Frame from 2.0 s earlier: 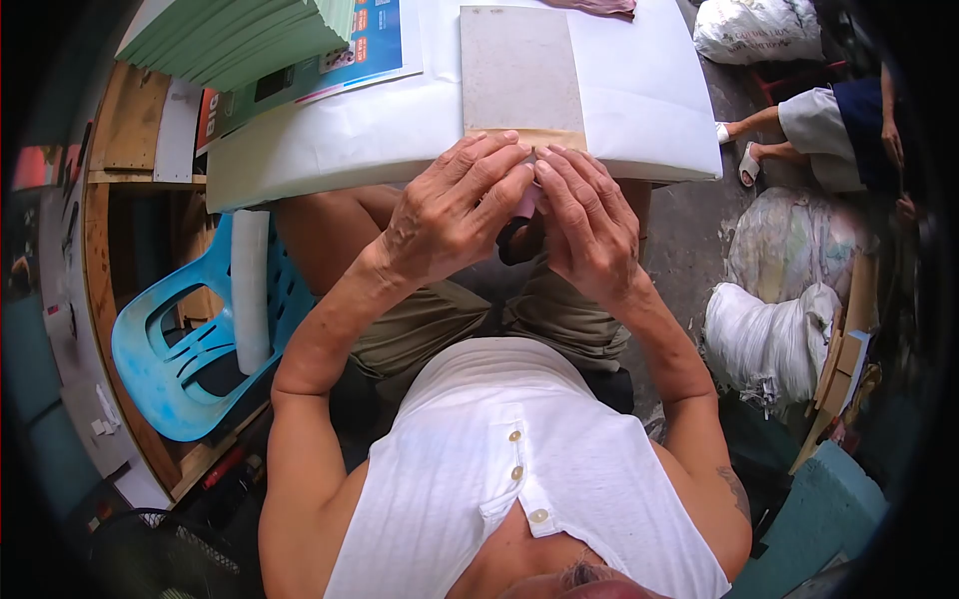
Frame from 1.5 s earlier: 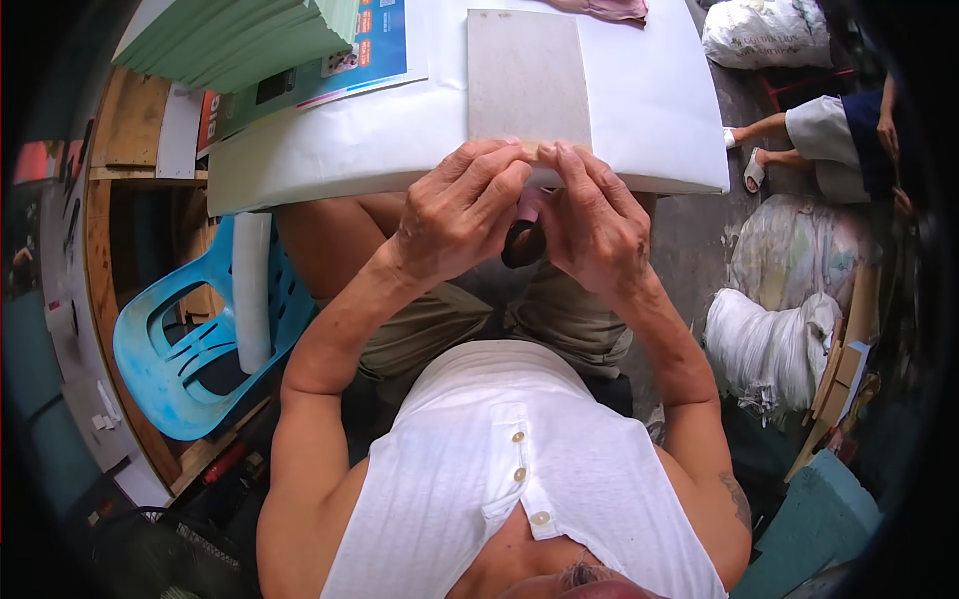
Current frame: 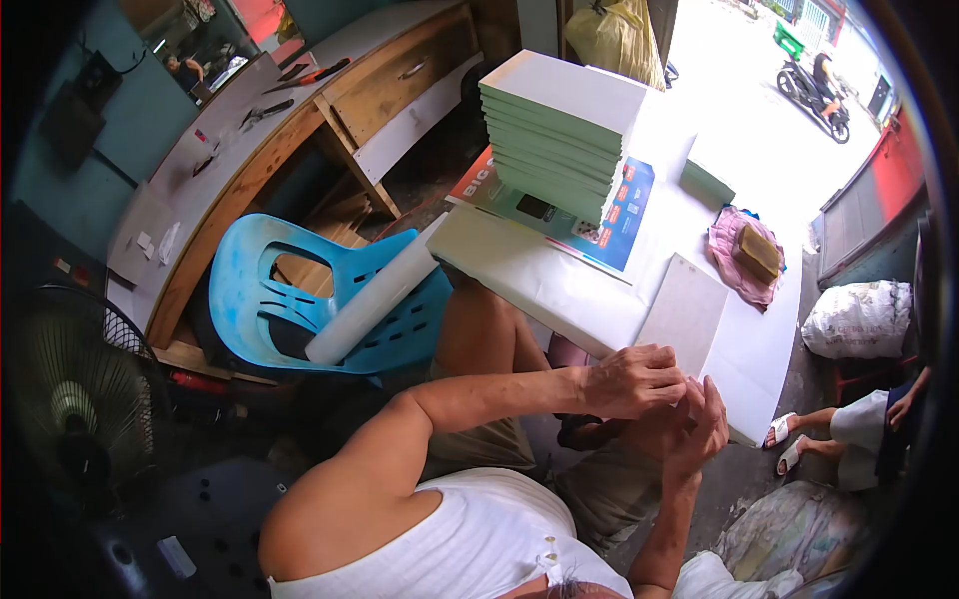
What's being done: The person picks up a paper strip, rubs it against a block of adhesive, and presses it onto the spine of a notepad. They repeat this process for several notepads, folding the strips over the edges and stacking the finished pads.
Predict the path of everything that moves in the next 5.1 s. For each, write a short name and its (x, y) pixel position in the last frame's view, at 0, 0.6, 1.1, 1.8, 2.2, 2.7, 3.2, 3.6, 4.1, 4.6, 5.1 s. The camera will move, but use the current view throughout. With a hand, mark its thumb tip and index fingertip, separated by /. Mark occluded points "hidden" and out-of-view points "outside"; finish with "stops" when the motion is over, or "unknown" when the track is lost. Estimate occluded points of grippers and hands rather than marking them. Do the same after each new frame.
grey-backed notepad with brown spine: (679, 317) (687, 322) (684, 324) (700, 326) (703, 327) (710, 340) (712, 344) (683, 335) (679, 333) (665, 4) (566, 84)
left hand: (663, 400)/(673, 389) (632, 373)/(648, 370) (618, 350)/(631, 350) (664, 376)/(680, 372) (654, 371)/(668, 366) (644, 372)/(662, 372) (620, 342)/(646, 339) (595, 354)/(620, 332) (677, 318)/(682, 304) outside (453, 95)/(460, 62)
right hand: (689, 393)/(707, 378) (671, 385)/(682, 370) (700, 403)/(718, 387) (678, 392)/(716, 380) (679, 393)/(718, 377) (654, 375)/(685, 355) (710, 407)/(750, 391) (658, 403)/(678, 385) (674, 370)/(738, 344) (750, 96)/(747, 80) (694, 194)/(704, 159)

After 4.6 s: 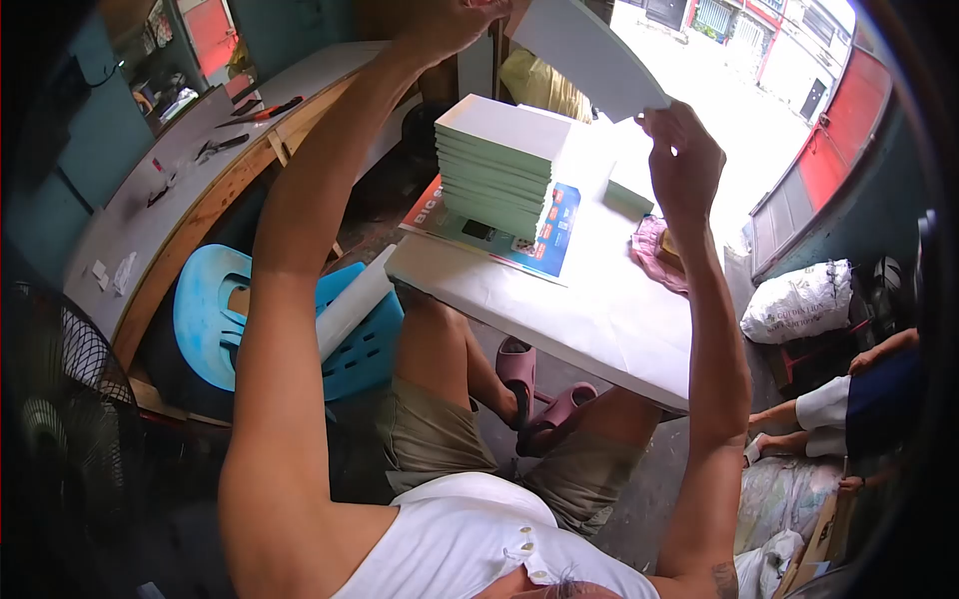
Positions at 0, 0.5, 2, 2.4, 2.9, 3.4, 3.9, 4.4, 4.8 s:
grey-backed notepad with brown spine: (587, 52) (504, 122) stops
white notepad with green pages and grey back: (635, 174) (635, 174) (637, 184) (628, 178) (653, 257) (625, 325) (626, 330) (616, 322) (615, 321)
left hand: outside (412, 133)/(419, 104) (658, 204)/(621, 153) (636, 202)/(611, 160) (618, 294)/(656, 234) (619, 357)/(649, 323) (621, 343)/(633, 322) (623, 310)/(623, 302) (622, 306)/(614, 303)
right hand: (653, 119)/(650, 107) (612, 203)/(619, 173) (641, 278)/(647, 259) (640, 275)/(648, 260) (657, 296)/(665, 279) (679, 358)/(685, 351) (693, 358)/(700, 352) (615, 366)/(627, 341) (598, 355)/(609, 334)

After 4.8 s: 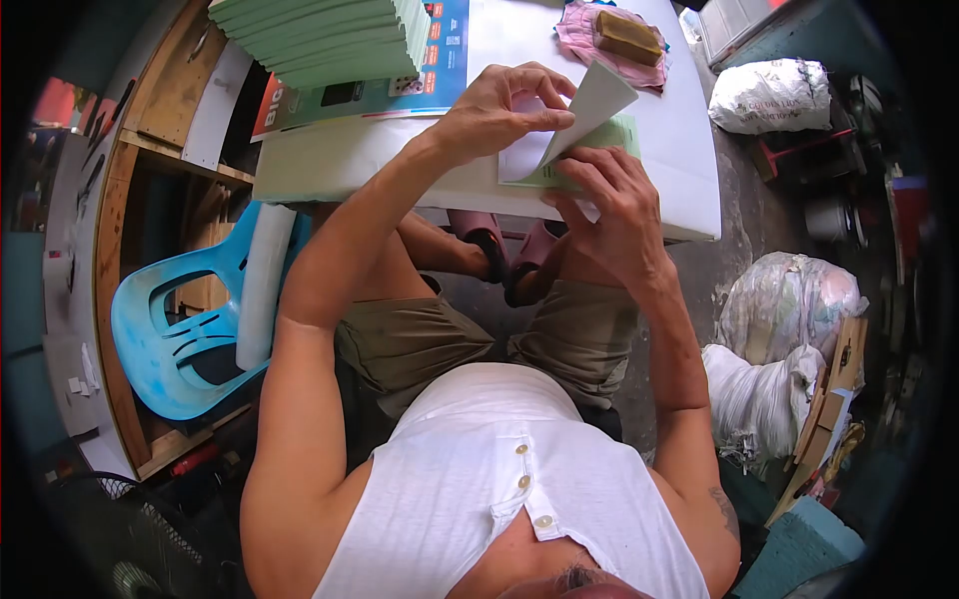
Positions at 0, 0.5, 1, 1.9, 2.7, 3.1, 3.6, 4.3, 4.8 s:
brown paper strip: hidden (545, 173) (555, 212) (569, 277) (575, 205) (589, 175) (601, 177) (624, 111) (635, 48)
left hand: (571, 125)/(558, 122) (568, 115)/(557, 115) (558, 108)/(547, 106) (532, 172)/(506, 120) (570, 201)/(548, 131) (579, 175)/(580, 163) (598, 186)/(590, 162) (590, 98)/(578, 90) (609, 22)/(604, 21)
right hand: (557, 198)/(564, 168) (576, 200)/(591, 181) (558, 182)/(555, 160) (582, 226)/(585, 193) (622, 184)/(625, 173) (619, 167)/(621, 156) (641, 165)/(637, 135) (663, 128)/(666, 125) (682, 69)/(680, 63)

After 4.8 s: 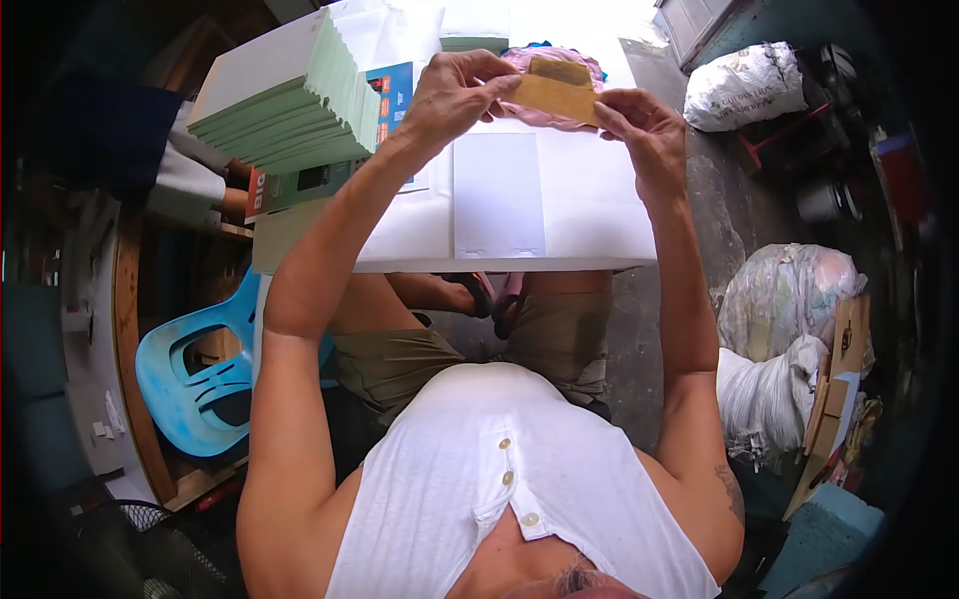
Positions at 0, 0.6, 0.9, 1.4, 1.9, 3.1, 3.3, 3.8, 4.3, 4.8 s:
brown paper strip: (551, 97) (562, 64) (563, 68) (575, 75) (576, 77) (590, 88) (598, 94) (616, 97) (577, 53) (569, 70)
left hand: (520, 80)/(519, 77) (538, 45)/(528, 42) (539, 52)/(528, 48) (596, 126)/(593, 58) (579, 125)/(584, 60) (591, 135)/(585, 69) (591, 133)/(584, 67) (602, 107)/(598, 87) (575, 50)/(552, 42) (585, 130)/(601, 58)
right hand: (599, 107)/(599, 99) (592, 71)/(597, 65) (594, 77)/(601, 72) (596, 78)/(602, 77) (594, 79)/(601, 77) (617, 99)/(635, 89) (626, 107)/(647, 98) (633, 96)/(653, 75) (599, 84)/(599, 89) (594, 87)/(591, 97)

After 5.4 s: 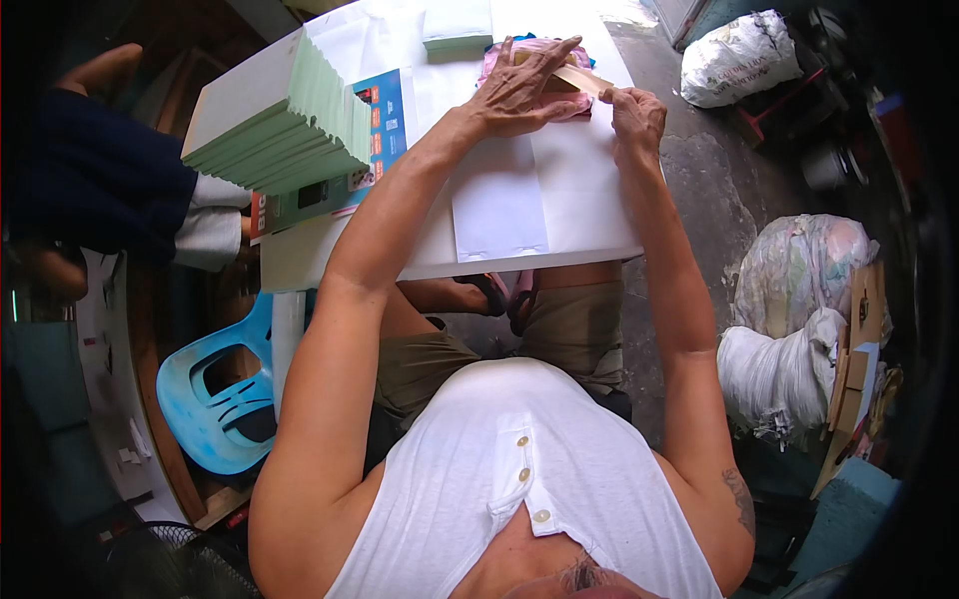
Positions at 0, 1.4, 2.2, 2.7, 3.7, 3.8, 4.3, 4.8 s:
brown paper strip: (577, 76) (509, 275) stops
left hand: (583, 113)/(576, 36) (455, 275)/(459, 276) (459, 269)/(458, 279) stops
right hand: (601, 93)/(605, 104) (558, 266)/(562, 274) (547, 262)/(555, 273) stops

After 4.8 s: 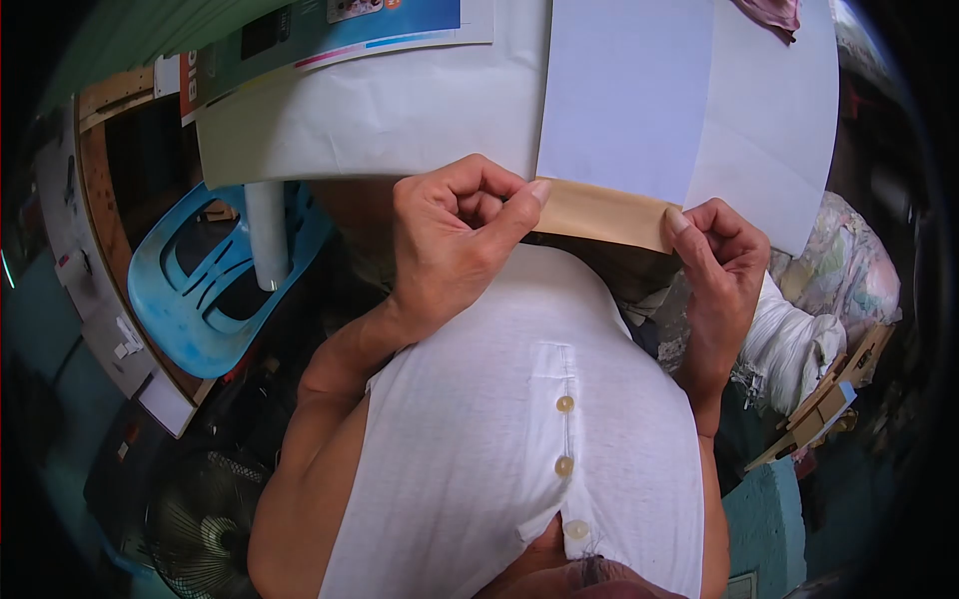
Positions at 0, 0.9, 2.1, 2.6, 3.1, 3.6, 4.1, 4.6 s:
white notepad with green pages and grey back: (626, 90) (626, 90) (645, 96) (638, 101) (641, 183) (589, 266) hidden (615, 99)
brown paper strip: (604, 214) (606, 201) (619, 204) (610, 197) (696, 255) (765, 289) hidden (612, 214)
left hand: (536, 187)/(526, 207) (532, 182)/(515, 187) (592, 208)/(656, 113) (649, 82)/outside (581, 136)/(589, 42) (736, 263)/(819, 204) unknown
right hand: (675, 213)/(678, 240) (682, 210)/(689, 239) (654, 202)/(692, 165) (697, 247)/(724, 248) (682, 265)/(720, 236) (739, 281)/(828, 278) unknown

